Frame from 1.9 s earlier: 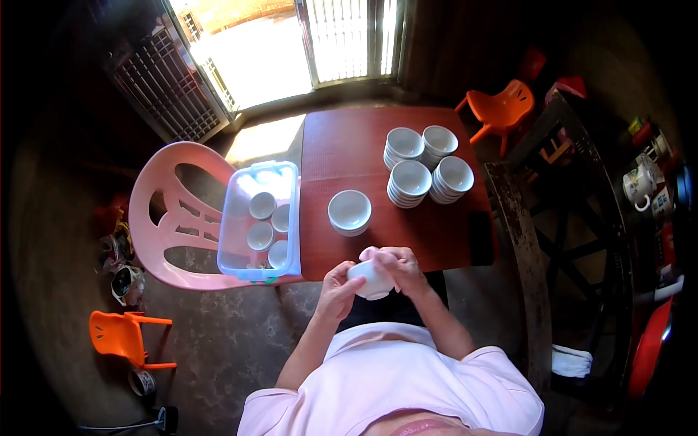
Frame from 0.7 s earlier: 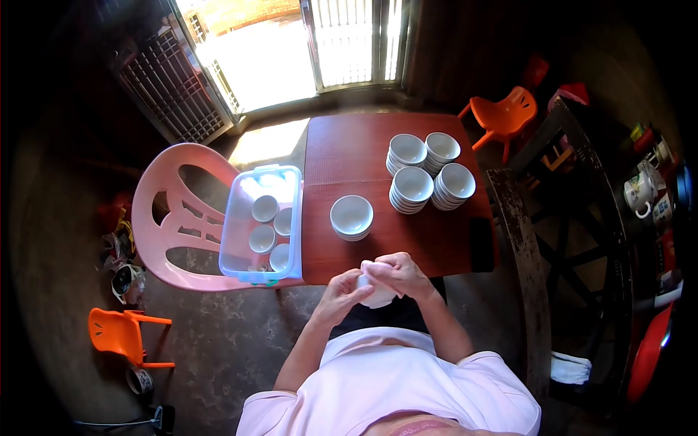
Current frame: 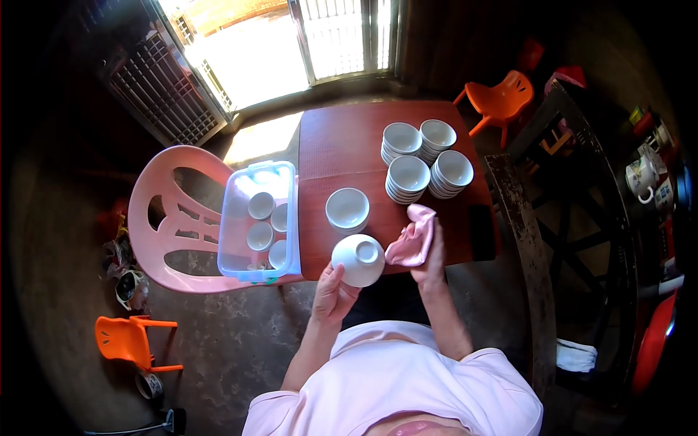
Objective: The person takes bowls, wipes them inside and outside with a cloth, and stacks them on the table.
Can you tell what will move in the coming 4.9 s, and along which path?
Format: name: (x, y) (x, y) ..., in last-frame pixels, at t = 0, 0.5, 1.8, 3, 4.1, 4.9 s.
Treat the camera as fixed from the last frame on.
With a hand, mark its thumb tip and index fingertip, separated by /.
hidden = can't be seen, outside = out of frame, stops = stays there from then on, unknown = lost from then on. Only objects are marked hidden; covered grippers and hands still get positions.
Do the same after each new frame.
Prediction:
white ceramic bowl: (358, 261) (370, 285) (351, 271) (355, 279) (349, 273) (340, 318)
pink cloth: (412, 238) (356, 254) (380, 254) (359, 249) (388, 256) (351, 307)
left hand: (340, 263)/(351, 248) (371, 297)/(374, 280) (336, 284)/(348, 260) (336, 275)/(348, 255) (337, 274)/(350, 251) (326, 299)/(352, 294)
right hand: (437, 223)/(416, 220) (356, 276)/(351, 252) (373, 263)/(372, 234) (368, 276)/(361, 255) (417, 237)/(398, 234) (346, 321)/(336, 318)

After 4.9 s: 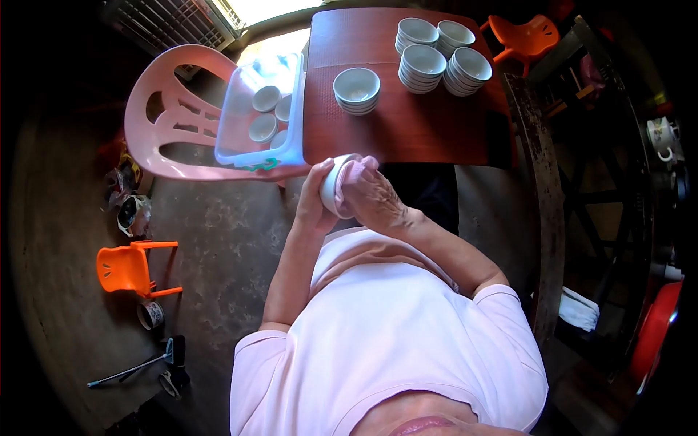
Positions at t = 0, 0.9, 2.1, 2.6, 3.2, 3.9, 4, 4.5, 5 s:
white ceramic bowl: (339, 186) (311, 188) (318, 200) (321, 205) (317, 196) (327, 196) (328, 194) (332, 192) (319, 196)
pink cloth: (353, 178) (327, 216) (330, 224) (321, 209) (333, 230) (335, 216) (338, 214) (345, 211) (334, 192)
left hand: (325, 160)/(356, 159) (286, 187)/(327, 169) (309, 202)/(318, 153) (304, 166)/(345, 180) (298, 181)/(319, 159) (298, 170)/(331, 165) (302, 176)/(331, 158) (299, 178)/(333, 164) (303, 168)/(322, 182)
right hand: (346, 197)/(335, 188) (328, 238)/(320, 225) (333, 235)/(327, 217) (318, 250)/(312, 214) (339, 221)/(322, 212) (335, 235)/(329, 230) (339, 229)/(334, 224) (337, 231)/(333, 223) (335, 215)/(319, 191)

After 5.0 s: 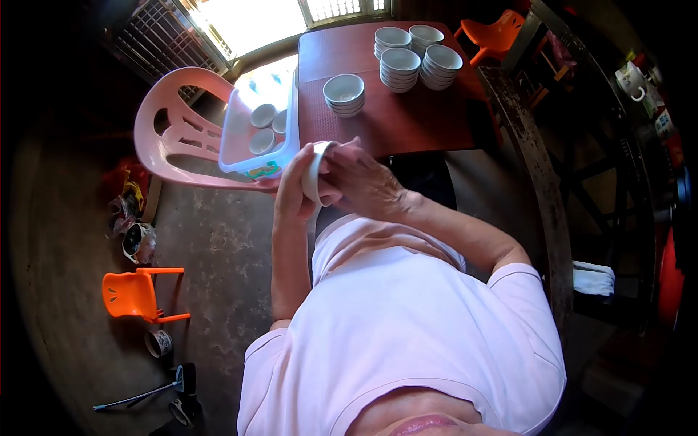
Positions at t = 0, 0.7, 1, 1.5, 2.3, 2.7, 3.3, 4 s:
white ceramic bowl: (317, 172) (321, 169) (315, 156) (318, 154) (336, 156) (336, 157) (337, 163) (352, 150)
pink cloth: (332, 174) (330, 173) (329, 176) (327, 190) (347, 180) (353, 180) (358, 174) (391, 112)
left hand: (301, 148)/(319, 159) (303, 142)/(338, 144) (296, 149)/(321, 140) (333, 158)/(311, 136) (310, 154)/(333, 146) (316, 162)/(324, 134) (363, 194)/(328, 132) (339, 153)/(347, 137)
right hand: (334, 198)/(317, 173) (331, 203)/(319, 171) (348, 150)/(317, 161) (326, 156)/(322, 153) (340, 171)/(340, 164) (341, 173)/(346, 169) (350, 161)/(344, 159) (384, 147)/(385, 127)

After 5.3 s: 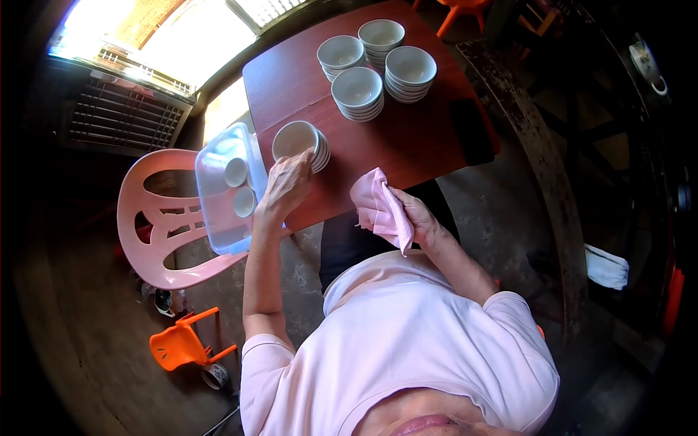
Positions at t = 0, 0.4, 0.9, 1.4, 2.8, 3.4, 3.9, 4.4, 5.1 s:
white ceramic bowl: (296, 143) (296, 144) (290, 124) (296, 80) stops
pink cloth: (382, 207) (365, 214) (325, 184) (305, 139) (345, 221) (293, 218) (352, 219) (326, 211) (357, 226)
stack of white bowls: (308, 152) (308, 152) (299, 132) (302, 87) stops
white ceramic bowl: hidden hidden hidden hidden (245, 181) (267, 239) (298, 237) (294, 231) (294, 226)
left hand: (309, 166)/(311, 151) (277, 147)/(257, 134) (280, 121)/(289, 122) (286, 73)/(297, 77) (263, 184)/(266, 183) (303, 239)/(293, 222) (320, 236)/(319, 224) (322, 226)/(320, 211) (310, 229)/(310, 209)
right hand: (391, 185)/(376, 190) (351, 188)/(350, 177) (314, 157)/(315, 139) (306, 116)/(318, 96) (352, 183)/(322, 200) (284, 215)/(279, 208) (322, 196)/(311, 186) (314, 194)/(307, 181) (327, 208)/(330, 184)

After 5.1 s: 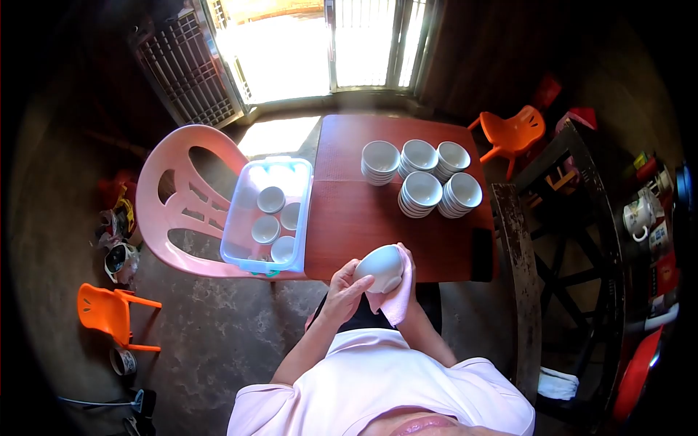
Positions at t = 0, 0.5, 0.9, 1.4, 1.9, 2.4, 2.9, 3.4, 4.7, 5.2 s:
pink cloth: (398, 292) (381, 268) (388, 290) (387, 292) (403, 291) (373, 283) (374, 264) (362, 273) (384, 303) (377, 276)
white ceramic bowl: (380, 269) (362, 269) (373, 268) (371, 268) (378, 288) (363, 263) (355, 270) (347, 260) (362, 285) (365, 281)
left hand: (367, 279)/(372, 264) (345, 266)/(370, 258) (371, 291)/(377, 275) (369, 296)/(375, 282) (385, 307)/(385, 299) (362, 279)/(368, 266) (340, 270)/(359, 258) (338, 262)/(353, 253) (375, 296)/(372, 288) (367, 280)/(372, 272)
right hand: (382, 269)/(389, 252) (387, 277)/(382, 259) (391, 259)/(383, 247) (366, 279)/(393, 247) (370, 262)/(366, 269) (390, 272)/(389, 244) (367, 284)/(365, 273) (349, 284)/(349, 272) (367, 268)/(372, 270) (370, 253)/(366, 254)

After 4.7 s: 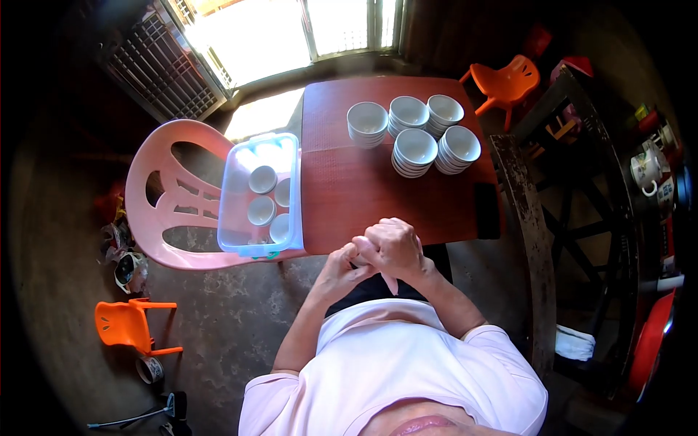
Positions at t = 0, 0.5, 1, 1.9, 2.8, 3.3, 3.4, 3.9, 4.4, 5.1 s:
pink cloth: (386, 275) (375, 246) (352, 242) (387, 261) (399, 256) (358, 233) (369, 251) (404, 258) (399, 254) (416, 249)
white ceramic bowl: (361, 257) (363, 253) (352, 251) (366, 249) (369, 244) (348, 242) (357, 253) (368, 256) (373, 233) (383, 235)
left hand: (376, 267)/(372, 259) (365, 251)/(370, 241) (327, 241)/(349, 225) (366, 259)/(362, 253) (355, 243)/(361, 237) (326, 237)/(347, 225) (335, 245)/(353, 231) (360, 258)/(370, 246) (368, 249)/(372, 234) (384, 259)/(387, 242)
right hand: (363, 239)/(369, 240) (364, 223)/(361, 223) (356, 250)/(349, 243) (379, 218)/(369, 226) (392, 205)/(377, 217) (365, 254)/(358, 232) (363, 250)/(351, 233) (379, 220)/(362, 229) (376, 242)/(395, 212) (405, 226)/(387, 212)

